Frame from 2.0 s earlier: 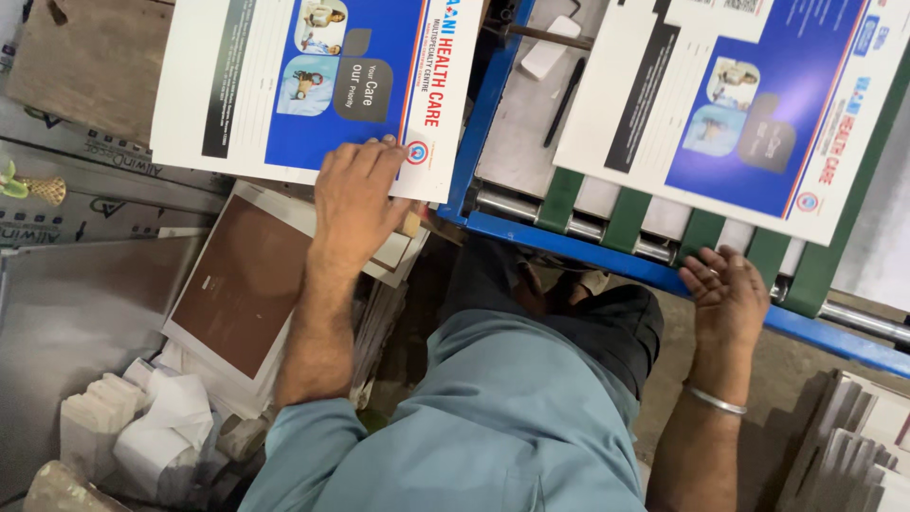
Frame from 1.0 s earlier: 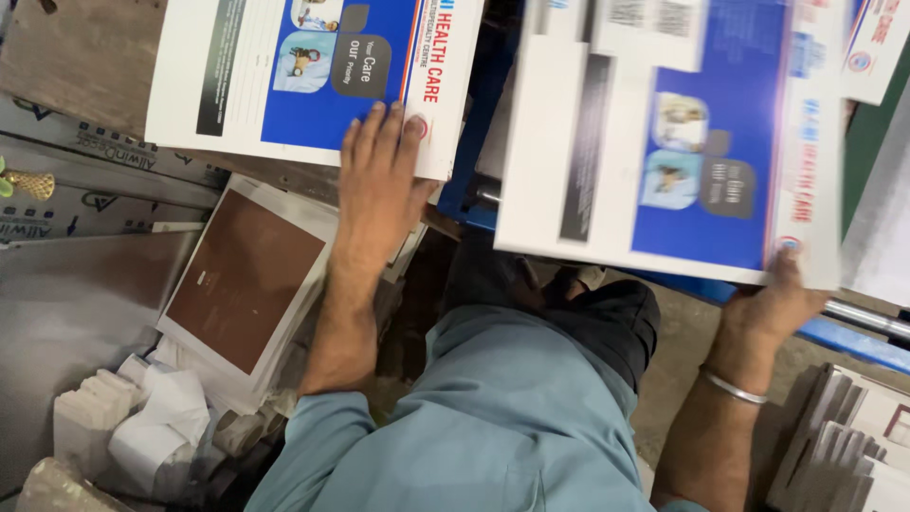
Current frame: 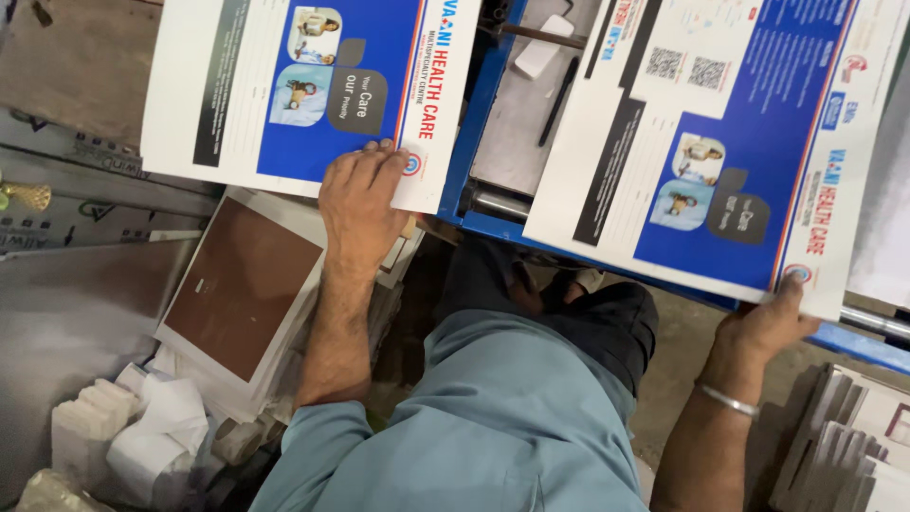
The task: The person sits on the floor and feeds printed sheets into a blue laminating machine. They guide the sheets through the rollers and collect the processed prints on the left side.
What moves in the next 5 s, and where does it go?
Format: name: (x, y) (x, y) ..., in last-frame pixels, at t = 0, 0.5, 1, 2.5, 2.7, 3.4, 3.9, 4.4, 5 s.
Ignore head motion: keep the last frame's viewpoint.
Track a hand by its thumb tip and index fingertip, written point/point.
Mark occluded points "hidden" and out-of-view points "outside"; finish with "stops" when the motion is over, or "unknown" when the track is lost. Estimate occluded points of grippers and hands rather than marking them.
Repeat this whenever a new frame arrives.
blue and white printed sheet: (718, 128) (722, 76) (722, 76) hidden hidden hidden hidden hidden hidden
blue and white printed sheet: (306, 85) (298, 91) (380, 111) (711, 133) (712, 111) (728, 79) (728, 79) hidden hidden
blue and white printed sheet: hidden hidden (169, 87) (306, 91) (305, 94) (338, 98) (553, 125) (711, 152) (708, 143)
blue and white printed sheet: hidden hidden hidden hidden hidden (158, 88) (158, 88) (298, 87) (305, 82)
left hand: (402, 181)/(402, 152) (402, 199)/(397, 153) (493, 230)/(501, 183) (405, 189)/(401, 156) (403, 194)/(399, 156) (431, 203)/(440, 161) (473, 232)/(448, 165) (407, 184)/(410, 145) (406, 187)/(407, 155)
right hand: (794, 271)/(805, 259) (757, 258)/(742, 249) (597, 251)/(582, 222) (787, 282)/(799, 268) (784, 252)/(790, 238) (644, 257)/(630, 233) (716, 243)/(725, 224) (816, 312)/(835, 299) (801, 304)/(806, 284)

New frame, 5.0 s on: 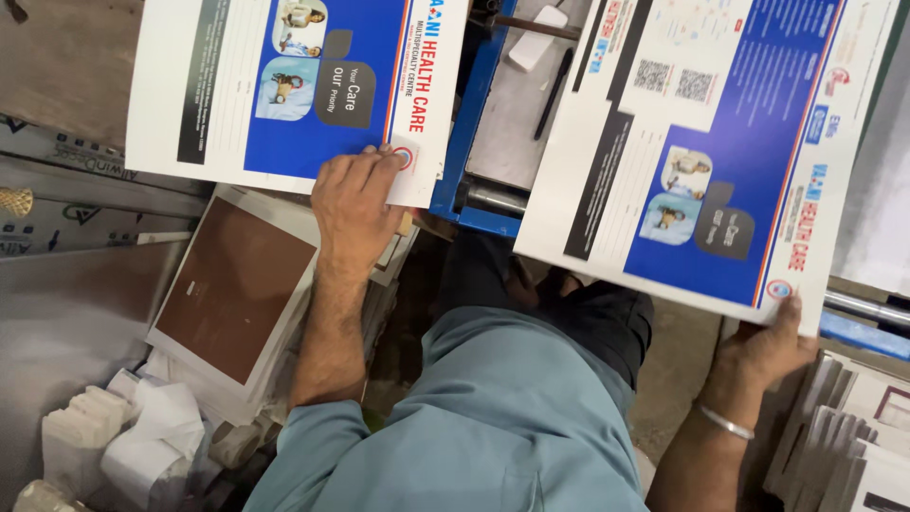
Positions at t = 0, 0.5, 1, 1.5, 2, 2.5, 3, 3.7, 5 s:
blue and white printed sheet: (704, 142) (717, 87) (717, 87) (717, 87) hidden hidden hidden hidden hidden
blue and white printed sheet: (294, 82) (289, 83) (370, 101) (593, 124) (709, 159) (696, 159) (705, 87) (749, 43) hidden
blue and white printed sheet: hidden hidden (148, 74) (148, 74) (287, 78) (296, 76) (295, 35) (343, 25) (723, 188)
blue and white printed sheet: hidden hidden hidden hidden hidden hidden hidden outside (307, 20)
left hand: (399, 188)/(400, 156) (403, 197)/(397, 157) (468, 218)/(476, 172) (446, 215)/(417, 149) (398, 189)/(389, 143) (390, 174)/(388, 146) (387, 174)/(386, 143) (397, 186)/(410, 138) (391, 164)/(382, 129)
right hand: (794, 300)/(799, 279) (752, 252)/(735, 245) (599, 258)/(582, 235) (732, 233)/(745, 211) (793, 307)/(804, 291) (773, 305)/(784, 289) (764, 238)/(757, 230) (595, 243)/(580, 221) (739, 333)/(753, 319)

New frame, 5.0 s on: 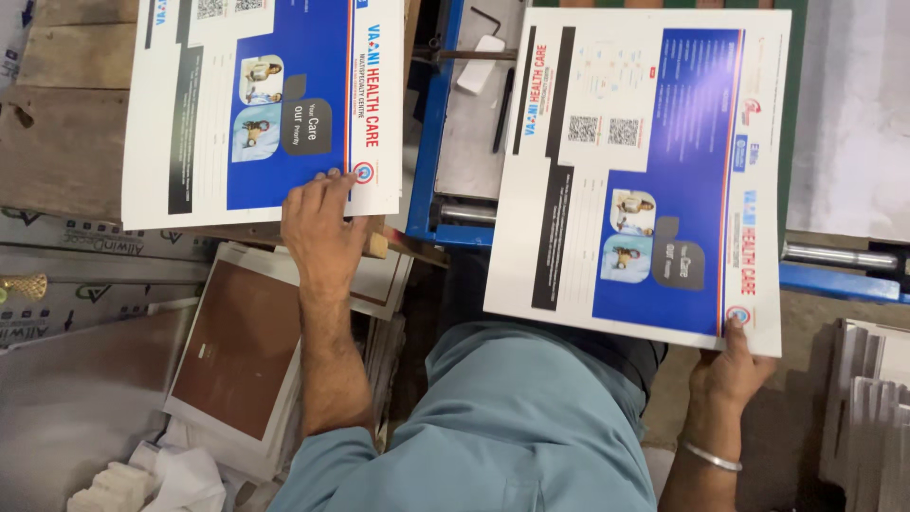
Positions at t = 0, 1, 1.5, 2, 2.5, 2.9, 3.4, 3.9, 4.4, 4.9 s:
blue and white printed sheet: (643, 174) (723, 45) (723, 45) (723, 45) hidden hidden hidden hidden hidden hidden
blue and white printed sheet: (264, 92) (271, 63) (265, 68) (431, 106) (665, 121) (649, 115) (664, 61) (664, 61) (664, 61) hidden
blue and white printed sheet: hidden hidden hidden (192, 78) (254, 107) (253, 110) (255, 99) (347, 91) (569, 122) (656, 138)
blue and white printed sheet: hidden hidden hidden hidden hidden hidden hidden (170, 78) (170, 78) (267, 106)
left hand: (365, 203)/(351, 173) (348, 209)/(339, 173) (333, 188)/(324, 166) (514, 260)/(519, 218) (372, 203)/(353, 158) (359, 202)/(349, 164) (363, 211)/(355, 175) (430, 235)/(437, 183) (428, 231)/(398, 178) (370, 196)/(358, 166)
right hand: (736, 312)/(749, 296) (682, 235)/(672, 227) (587, 229)/(574, 217) (550, 228)/(541, 200) (760, 248)/(777, 230) (752, 239)/(768, 220) (707, 197)/(697, 189) (565, 238)/(546, 219) (730, 215)/(736, 197) (788, 290)/(800, 277)

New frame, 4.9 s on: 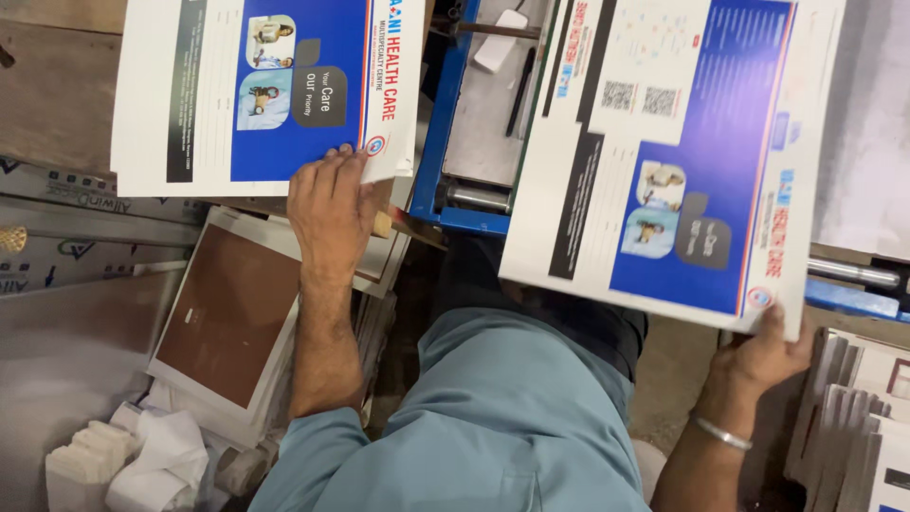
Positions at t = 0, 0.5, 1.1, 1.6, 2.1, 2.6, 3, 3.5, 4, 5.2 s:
blue and white printed sheet: (668, 149) (651, 124) (668, 72) (668, 72) hidden hidden hidden hidden hidden hidden
blue and white printed sheet: (270, 82) (267, 100) (261, 101) (396, 127) (646, 120) (665, 166) (666, 131) (671, 80) (671, 80) hidden
blue and white printed sheet: hidden hidden hidden (160, 97) (160, 97) (264, 97) (264, 97) (267, 94) (237, 103) (676, 146)
left hand: (371, 183)/(361, 152) (372, 185)/(361, 161) (347, 203)/(344, 166) (504, 263)/(509, 219) (391, 195)/(363, 141) (379, 190)/(367, 158) (377, 191)/(364, 161) (363, 197)/(361, 154) (298, 139)/(294, 123) (358, 197)/(356, 156)
right hand: (775, 305)/(788, 293) (777, 266)/(779, 248) (705, 238)/(692, 230) (541, 250)/(529, 229) (765, 225)/(783, 204) (734, 318)/(755, 299) (751, 272)/(763, 254) (708, 239)/(693, 234) (640, 231)/(627, 220) (777, 277)/(794, 259)

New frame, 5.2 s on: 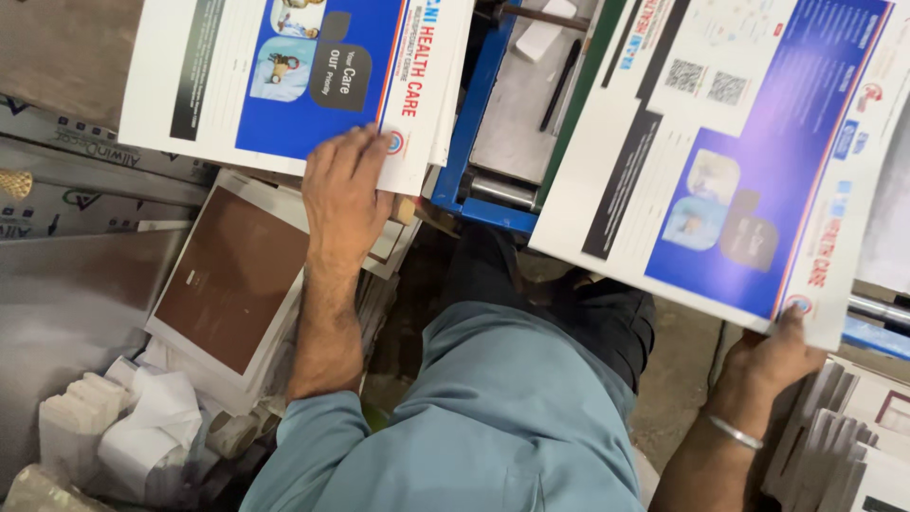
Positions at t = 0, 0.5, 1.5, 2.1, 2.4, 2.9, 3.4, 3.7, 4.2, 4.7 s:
blue and white printed sheet: (718, 156) (714, 127) (731, 60) (731, 60) hidden hidden hidden hidden hidden hidden
blue and white printed sheet: (291, 78) (296, 62) (358, 90) (664, 118) (729, 142) (718, 146) (730, 95) (784, 76) (784, 76) hidden
blue and white printed sheet: hidden hidden (150, 56) (150, 56) (288, 61) (296, 55) (297, 49) (291, 39) (484, 102) (751, 120)
left hand: (383, 178)/(386, 135) (386, 171)/(384, 142) (453, 211)/(469, 162) (413, 172)/(386, 114) (391, 165)/(386, 131) (393, 164)/(384, 133) (396, 162)/(385, 135) (364, 148)/(362, 118) (554, 286)/(560, 229) (399, 161)/(384, 114)
right hand: (800, 301)/(820, 284) (792, 269)/(805, 250) (610, 250)/(594, 218) (793, 241)/(809, 218) (818, 293)/(826, 275) (788, 306)/(800, 290) (778, 236)/(761, 229) (713, 249)/(699, 239) (611, 225)/(613, 198) (833, 257)/(848, 240)

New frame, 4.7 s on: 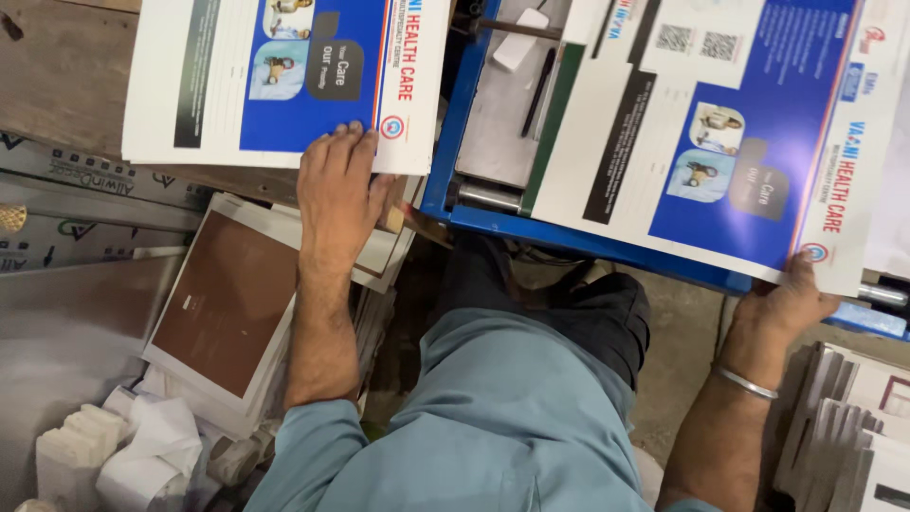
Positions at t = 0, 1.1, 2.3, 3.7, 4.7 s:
blue and white printed sheet: (718, 121) (686, 110) (743, 53) hidden hidden
blue and white printed sheet: (282, 74) (282, 81) (474, 112) (689, 120) (715, 47)
blue and white printed sheet: hidden hidden (200, 87) (297, 68) (404, 80)
left hand: (389, 175)/(372, 130) (383, 168)/(372, 144) (555, 285)/(554, 240) (372, 179)/(369, 154) (486, 216)/(492, 182)
right hand: (809, 247)/(822, 230) (754, 234)/(765, 219) (598, 240)/(596, 222) (750, 242)/(752, 231) (589, 233)/(572, 210)

